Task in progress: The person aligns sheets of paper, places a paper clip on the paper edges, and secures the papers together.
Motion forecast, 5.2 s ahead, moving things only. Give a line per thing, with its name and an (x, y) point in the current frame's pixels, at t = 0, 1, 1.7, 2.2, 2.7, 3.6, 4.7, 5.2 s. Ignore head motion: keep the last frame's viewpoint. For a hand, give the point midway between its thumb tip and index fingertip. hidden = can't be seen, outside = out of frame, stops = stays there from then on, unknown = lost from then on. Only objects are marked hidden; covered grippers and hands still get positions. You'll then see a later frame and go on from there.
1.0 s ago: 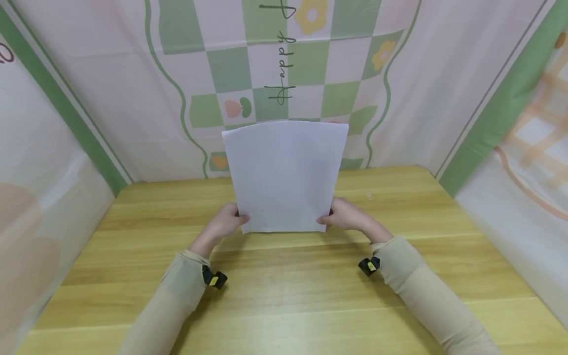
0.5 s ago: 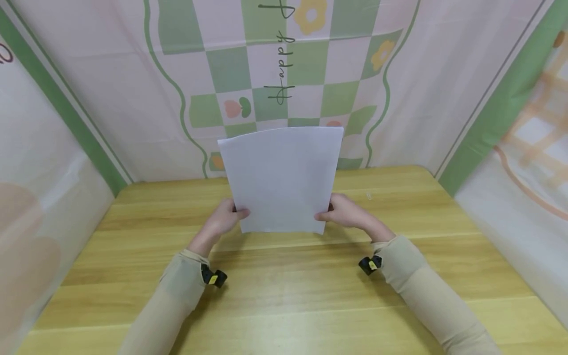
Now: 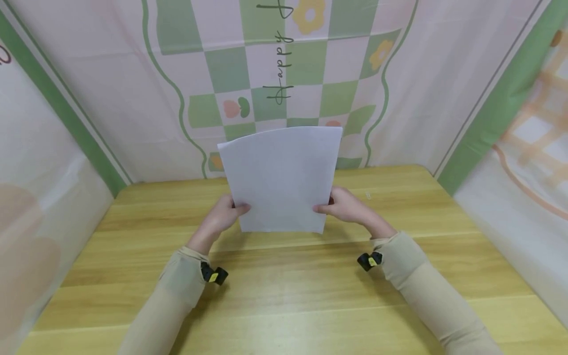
left hand: (262, 200) (261, 192) (262, 186) (263, 185) (261, 175) (260, 172) (252, 156) (251, 154)
right hand: (325, 201) (322, 190) (321, 179) (320, 177) (319, 168) (319, 161) (329, 143) (330, 140)

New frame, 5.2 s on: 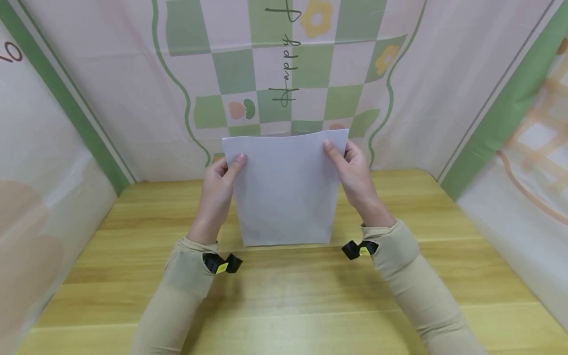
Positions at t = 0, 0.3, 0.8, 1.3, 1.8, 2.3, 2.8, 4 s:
left hand: (257, 155) (255, 154) (254, 150) (241, 151) (241, 149) (242, 148) (244, 147) (246, 152)

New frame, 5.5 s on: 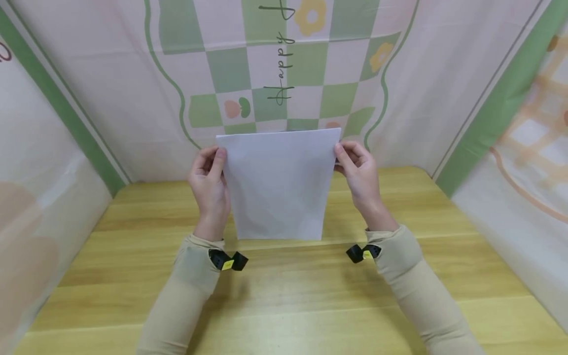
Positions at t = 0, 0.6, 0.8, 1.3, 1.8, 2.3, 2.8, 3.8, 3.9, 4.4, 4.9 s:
right hand: (347, 148) (353, 157) (354, 161) (362, 170) (368, 173) (372, 178) (373, 182) (378, 192) (379, 192) (379, 193) (381, 198)

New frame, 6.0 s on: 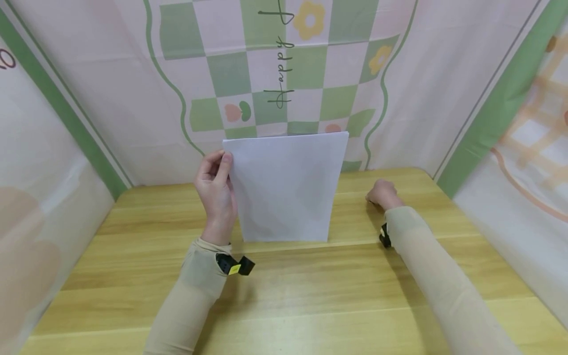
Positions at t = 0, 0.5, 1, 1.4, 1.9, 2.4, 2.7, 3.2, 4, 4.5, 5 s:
small paper clip: hidden hidden hidden hidden (370, 201) (365, 200) (364, 199) (363, 193) (361, 185) (362, 182) (361, 179)

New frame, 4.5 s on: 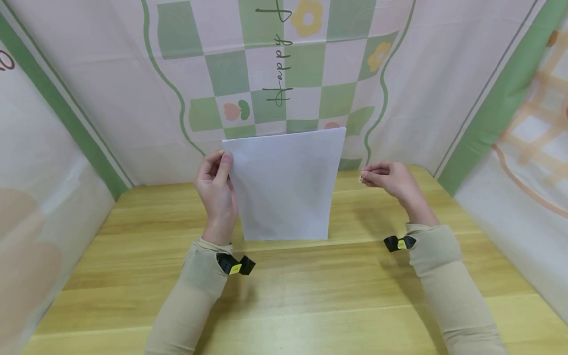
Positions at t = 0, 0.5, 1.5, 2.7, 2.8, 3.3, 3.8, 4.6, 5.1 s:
small paper clip: (361, 179) (361, 177) (349, 174) (323, 171) (319, 172) (308, 171) (301, 167) (285, 159) (280, 151)
right hand: (374, 172) (373, 170) (361, 166) (335, 165) (331, 166) (321, 165) (314, 162) (298, 154) (291, 146)

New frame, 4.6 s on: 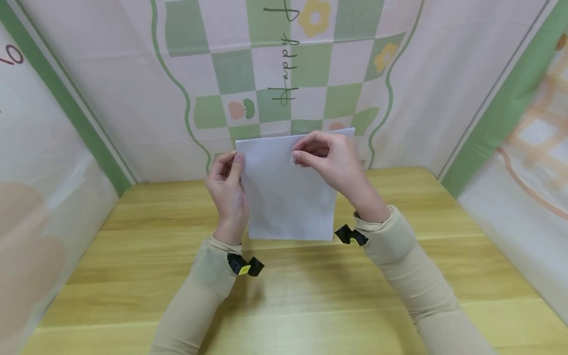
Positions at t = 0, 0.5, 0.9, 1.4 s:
small paper clip: (293, 159) (287, 151) (281, 146) (278, 142)
right hand: (305, 153) (299, 146) (293, 141) (289, 136)

